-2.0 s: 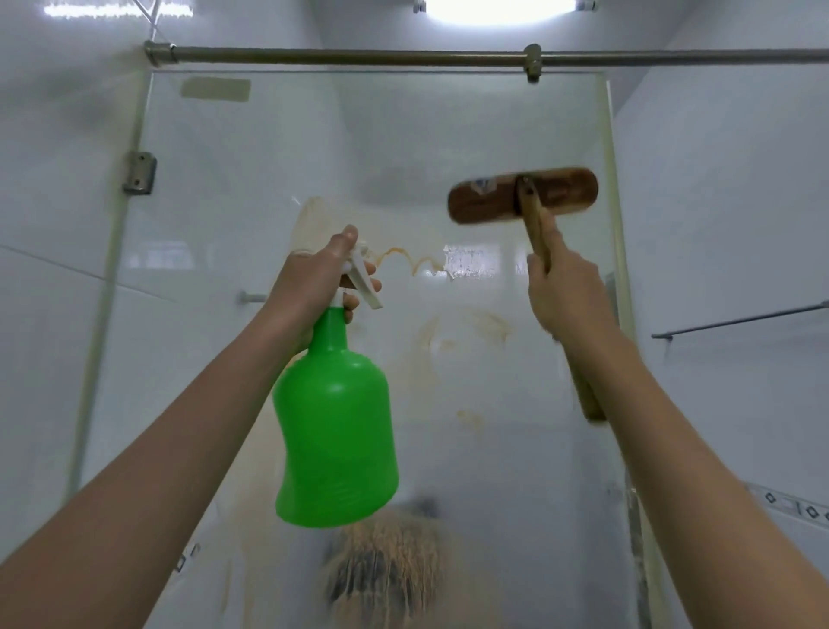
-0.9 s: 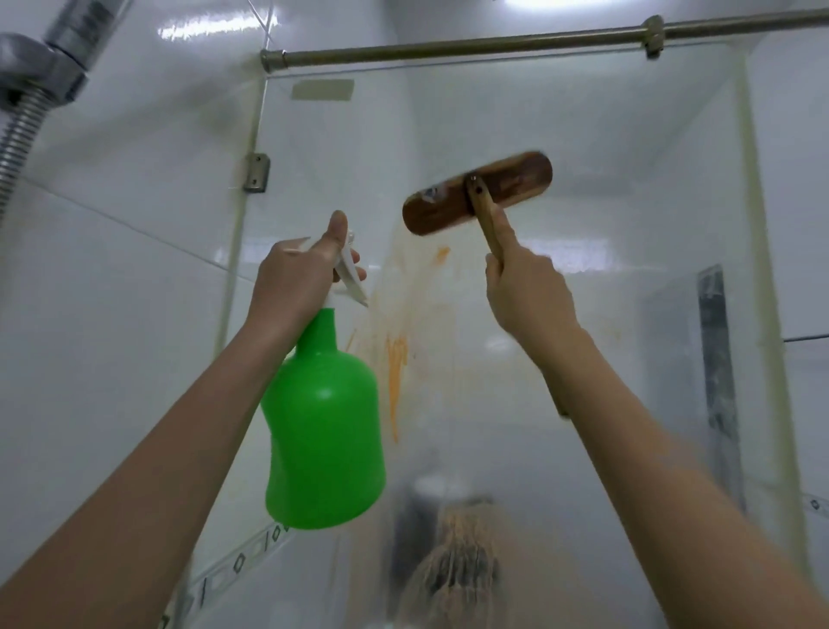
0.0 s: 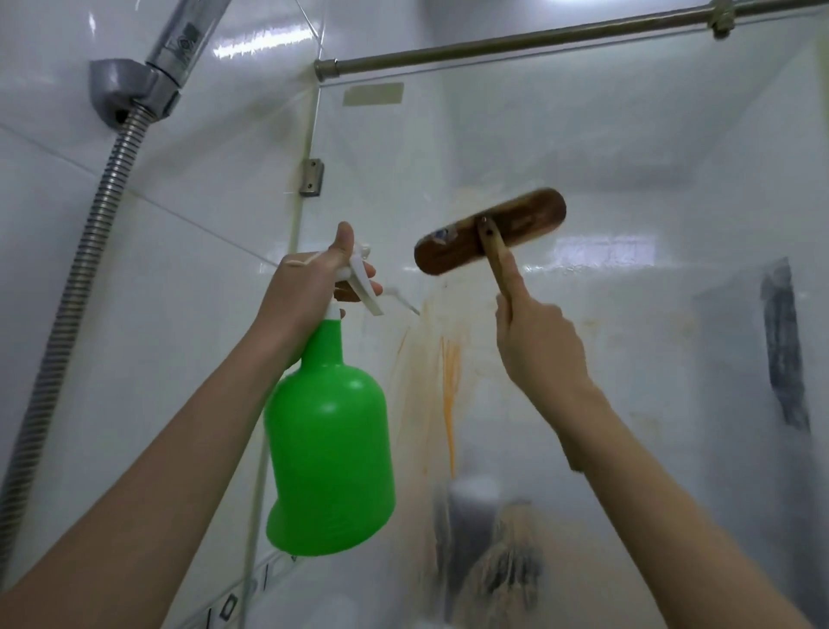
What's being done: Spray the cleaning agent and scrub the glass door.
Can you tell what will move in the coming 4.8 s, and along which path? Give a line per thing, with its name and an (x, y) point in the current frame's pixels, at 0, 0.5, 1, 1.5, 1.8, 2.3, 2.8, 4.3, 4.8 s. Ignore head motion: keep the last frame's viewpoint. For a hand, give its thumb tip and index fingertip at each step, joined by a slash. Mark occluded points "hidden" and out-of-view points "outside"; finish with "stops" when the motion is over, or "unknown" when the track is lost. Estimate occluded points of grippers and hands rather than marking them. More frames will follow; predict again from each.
green spray bottle: (328, 425) (289, 500) (265, 543) (254, 594) (269, 609) (369, 567) (458, 574) outside outside
wooden scrub brush with handle: (495, 243) (469, 247) (445, 299) (424, 396) (467, 368) (581, 378) (668, 287) (726, 490) (666, 490)
left hand: (346, 219)/(375, 270) (318, 285)/(343, 330) (295, 311)/(325, 358) (277, 332)/(312, 379) (304, 330)/(335, 381) (401, 310)/(427, 363) (474, 323)/(499, 373) (562, 601)/outside (450, 554)/(468, 601)
right hand: (503, 293)/(510, 237) (479, 300)/(483, 245) (456, 361)/(458, 300) (445, 464)/(445, 396) (484, 434)/(483, 363) (586, 448)/(595, 374) (668, 349)/(688, 289) (742, 590)/(750, 506) (675, 597)/(697, 520)

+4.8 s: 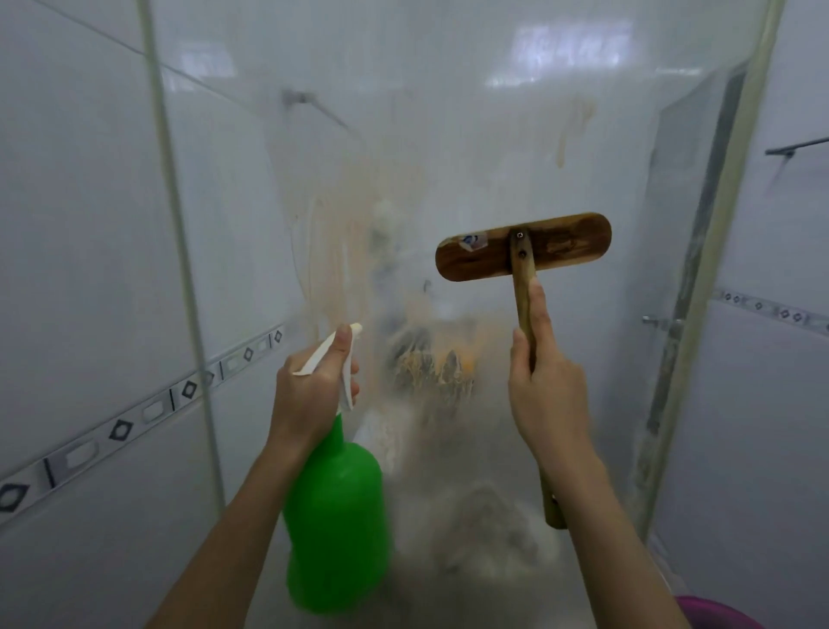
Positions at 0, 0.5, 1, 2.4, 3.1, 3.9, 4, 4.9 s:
green spray bottle: (335, 495) (273, 447) (230, 421) (209, 430) (276, 438) (262, 539) (252, 544) (148, 553)
wooden scrub brush with handle: (523, 259) (414, 241) (366, 294) (417, 142) (483, 249) (432, 409) (402, 356) (314, 368)
left hand: (342, 321)/(361, 353) (266, 288)/(296, 326) (211, 265)/(246, 303) (206, 253)/(241, 274) (282, 270)/(319, 293) (268, 383)/(304, 410) (260, 388)/(296, 414) (147, 398)/(197, 416)
right hand: (515, 334)/(542, 279) (416, 316)/(428, 259) (369, 360)/(376, 305) (417, 206)/(439, 150) (474, 310)/(496, 259) (420, 479)/(433, 435) (394, 426)/(406, 383) (317, 438)/(325, 396)

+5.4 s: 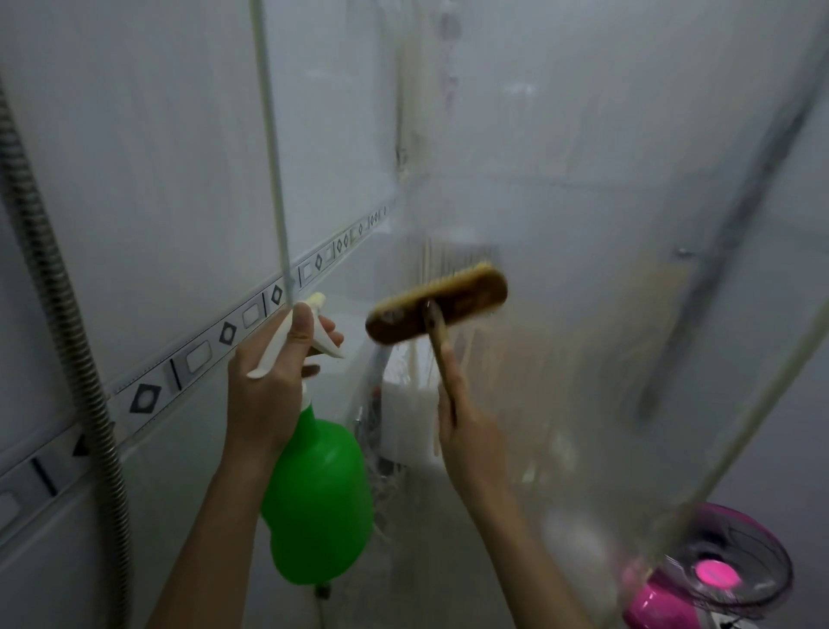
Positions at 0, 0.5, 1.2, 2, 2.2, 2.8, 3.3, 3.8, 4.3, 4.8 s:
green spray bottle: (316, 472) (323, 493) (419, 507) (538, 504) (561, 505) (522, 532) (497, 524) (441, 522) (385, 539) (353, 549)
wooden scrub brush with handle: (437, 316) (442, 327) (575, 347) (740, 294) (724, 364) (673, 327) (617, 374) (569, 388) (504, 381) (423, 384)
left hand: (294, 309)/(332, 329) (301, 322)/(337, 341) (419, 341)/(443, 373) (538, 353)/(555, 379) (557, 351)/(573, 376) (521, 373)/(536, 405) (496, 369)/(505, 407) (415, 379)/(450, 387) (365, 398)/(398, 405) (336, 411)/(363, 430)
right hand: (439, 389)/(450, 339) (452, 399)/(457, 349) (560, 419)/(586, 378) (710, 378)/(753, 338) (703, 432)/(740, 392) (663, 407)/(694, 363) (620, 451)/(644, 404) (579, 460)/(595, 412) (514, 454)/(528, 409) (448, 453)/(443, 407)

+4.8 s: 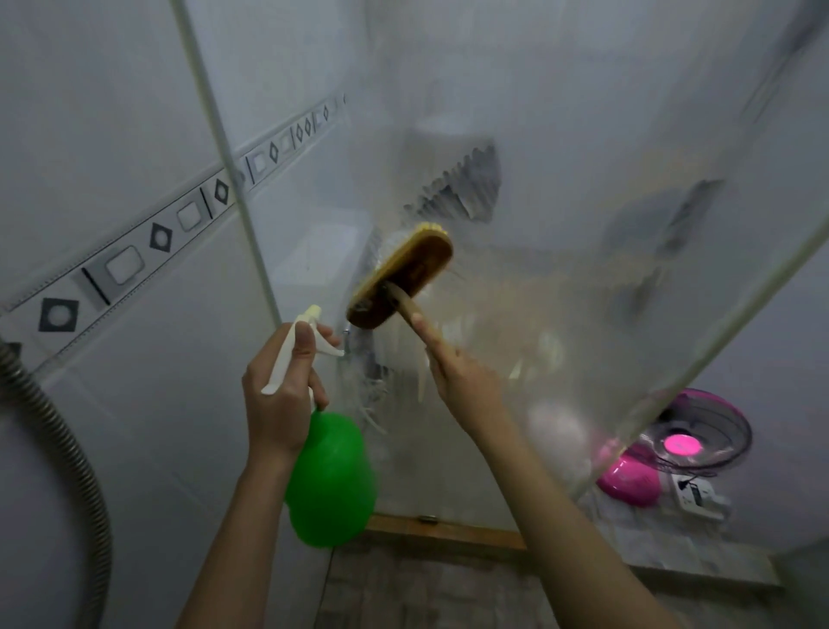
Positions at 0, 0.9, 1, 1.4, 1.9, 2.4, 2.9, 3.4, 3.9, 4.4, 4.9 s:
green spray bottle: (328, 454) (342, 474) (348, 473) (382, 464) (435, 451) (480, 463) (538, 486) (538, 481) (462, 466) (412, 469) (364, 478)
wooden scrub brush with handle: (402, 288) (431, 211) (454, 237) (548, 216) (592, 289) (654, 338) (667, 351) (614, 271) (605, 327) (566, 381) (487, 355)
left hand: (296, 319)/(331, 338) (320, 340)/(352, 358) (328, 336)/(360, 351) (374, 330)/(400, 349) (433, 321)/(454, 341) (482, 334)/(499, 354) (518, 348)/(537, 364) (499, 367)/(519, 377) (475, 368)/(483, 383) (438, 405)/(440, 410) (369, 416)/(384, 416)
right hand: (432, 357)/(424, 311) (450, 297)/(458, 250) (467, 320)/(476, 275) (534, 304)/(566, 262) (572, 351)/(567, 367) (635, 388)/(622, 408) (664, 404)/(653, 421) (630, 350)/(635, 313) (594, 365)/(615, 338) (567, 397)/(578, 379) (497, 372)/(495, 349)

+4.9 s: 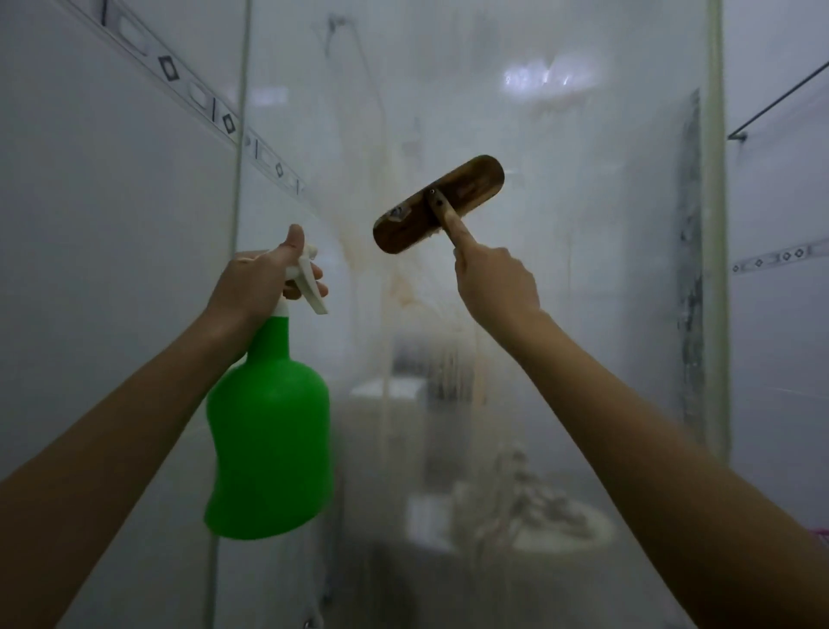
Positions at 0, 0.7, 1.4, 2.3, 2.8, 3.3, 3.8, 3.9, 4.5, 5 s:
green spray bottle: (271, 415) (176, 439) (170, 457) (264, 519) (343, 510) (378, 516) (442, 534) (451, 538) outside outside
wooden scrub brush with handle: (444, 211) (369, 271) (393, 345) (492, 398) (539, 348) (589, 303) (639, 260) (643, 351) (683, 458) (586, 506)
left hand: (297, 221)/(319, 266) (205, 233)/(242, 280) (208, 253)/(243, 300) (291, 300)/(329, 340) (363, 292)/(396, 342) (400, 300)/(429, 348) (455, 323)/(485, 367) (460, 325)/(490, 369) (509, 417)/(529, 456) (439, 459)/(451, 514)
right hand: (463, 254)/(452, 201) (397, 317)/(376, 257) (417, 423)/(407, 354) (513, 467)/(509, 401) (553, 403)/(553, 347) (597, 350)/(602, 297) (642, 309)/(654, 258) (654, 404)/(663, 351) (687, 527)/(700, 472) (606, 594)/(613, 532)

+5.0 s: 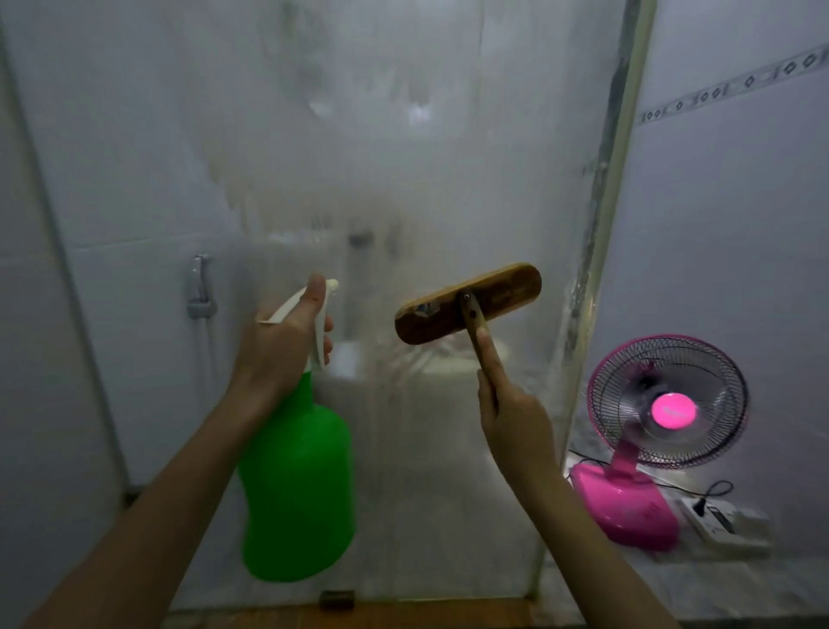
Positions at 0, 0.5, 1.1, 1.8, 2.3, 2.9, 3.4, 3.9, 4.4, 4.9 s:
green spray bottle: (297, 459) (275, 432) (123, 438) (62, 462) (53, 579) outside outside (210, 623) (270, 625) (337, 625)
wooden scrub brush with handle: (473, 314) (409, 279) (334, 293) (179, 182) (202, 317) (276, 441) (307, 410) (353, 359) (390, 312) (453, 339)
left hand: (318, 269)/(335, 323) (265, 243)/(299, 281) (71, 225)/(129, 245) outside/(54, 268) outside/(64, 393) (5, 461)/(70, 463) (37, 447)/(101, 442) (158, 424)/(208, 438) (247, 429)/(282, 449) (329, 445)/(356, 468)
right hand: (481, 380)/(493, 332) (429, 346)/(433, 297) (354, 363)/(349, 307) (230, 250)/(204, 189) (258, 390)/(223, 338) (311, 515)/(282, 460) (335, 475)/(318, 426) (364, 413)/(365, 369) (398, 369)/(403, 325) (452, 395)/(468, 356)

